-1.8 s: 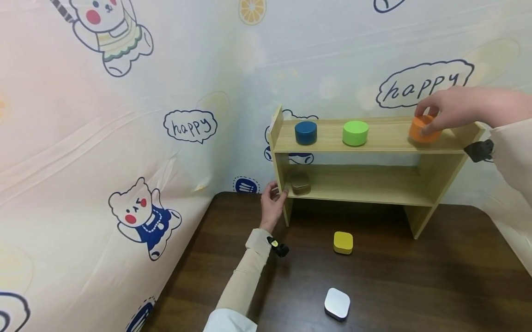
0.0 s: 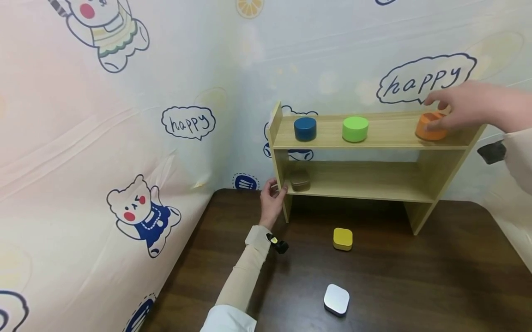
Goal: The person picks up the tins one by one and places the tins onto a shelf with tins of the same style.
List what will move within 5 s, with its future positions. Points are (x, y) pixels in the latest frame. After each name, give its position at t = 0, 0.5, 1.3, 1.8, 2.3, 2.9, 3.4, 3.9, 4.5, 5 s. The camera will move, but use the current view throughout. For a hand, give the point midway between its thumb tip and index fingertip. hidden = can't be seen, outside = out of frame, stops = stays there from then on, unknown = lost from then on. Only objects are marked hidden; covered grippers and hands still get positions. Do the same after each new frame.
right hand: (419, 118) (414, 115) (378, 168) (365, 190) (355, 205) (341, 219) (334, 225) (332, 231) (331, 240) (330, 244)

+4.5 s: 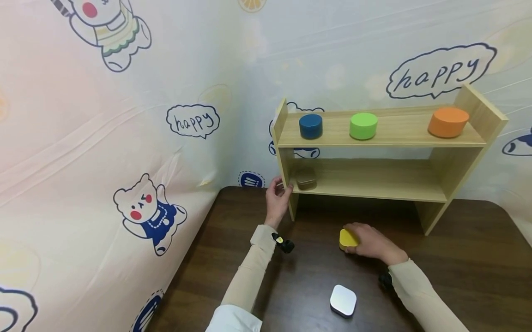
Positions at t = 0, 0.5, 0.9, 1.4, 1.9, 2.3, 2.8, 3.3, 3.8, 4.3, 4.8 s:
yellow square tin: (349, 240) (349, 244) (349, 246) (349, 247) (351, 248) (351, 248) (351, 247) (351, 244) (352, 237) (352, 230) (354, 223)
right hand: (338, 240) (337, 244) (338, 247) (337, 249) (339, 249) (338, 248) (338, 248) (338, 245) (339, 239) (340, 231) (342, 224)

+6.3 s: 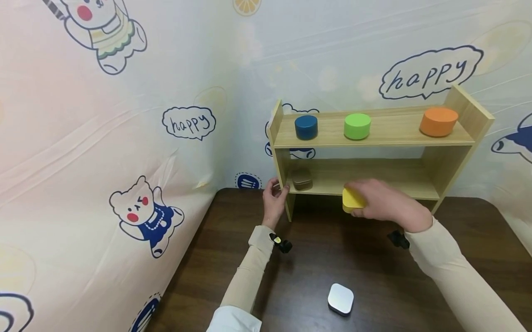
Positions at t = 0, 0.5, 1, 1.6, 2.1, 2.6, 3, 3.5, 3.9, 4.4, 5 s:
yellow square tin: (353, 199) (355, 191) (356, 186) (354, 182) stops
right hand: (342, 200) (343, 192) (344, 187) (343, 185) (342, 184) (341, 183) (340, 180) (351, 180) (366, 184) (359, 210) (350, 231)

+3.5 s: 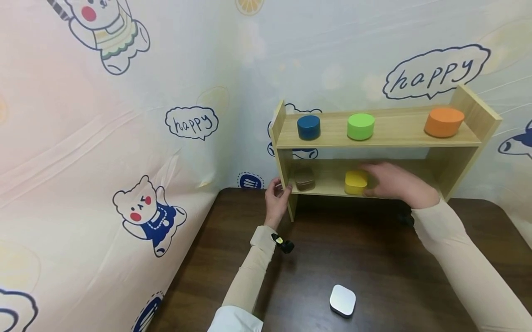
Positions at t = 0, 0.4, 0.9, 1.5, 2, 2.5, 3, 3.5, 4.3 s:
right hand: (354, 181) (369, 185) (362, 211) (353, 232) (345, 247) (341, 255) (337, 265) (332, 278) (327, 298)

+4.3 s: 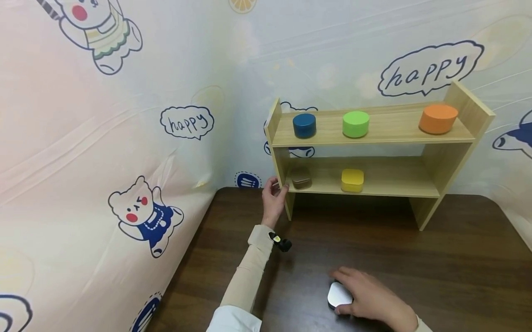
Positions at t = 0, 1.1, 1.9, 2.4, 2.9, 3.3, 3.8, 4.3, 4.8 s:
silver square tin: (340, 297) (341, 294) (341, 292) (342, 291) (345, 289) (349, 286) (354, 281) (358, 273) (362, 268)
right hand: (325, 295) (327, 293) (327, 294) (329, 292) (330, 291) (336, 288) (340, 283) (345, 274) (348, 268)

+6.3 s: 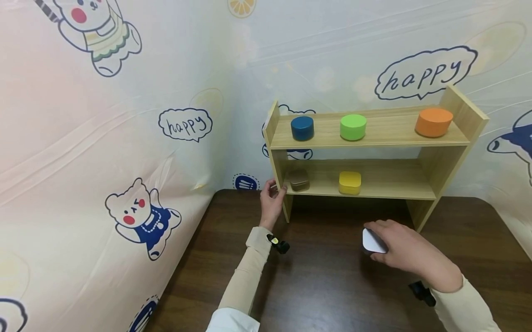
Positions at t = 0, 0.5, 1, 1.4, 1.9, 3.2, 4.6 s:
silver square tin: (375, 243) (381, 232) (387, 221) (390, 210) (398, 198) (405, 185) (407, 183)
right hand: (362, 243) (367, 234) (373, 222) (378, 211) (388, 199) (398, 187) (399, 184)

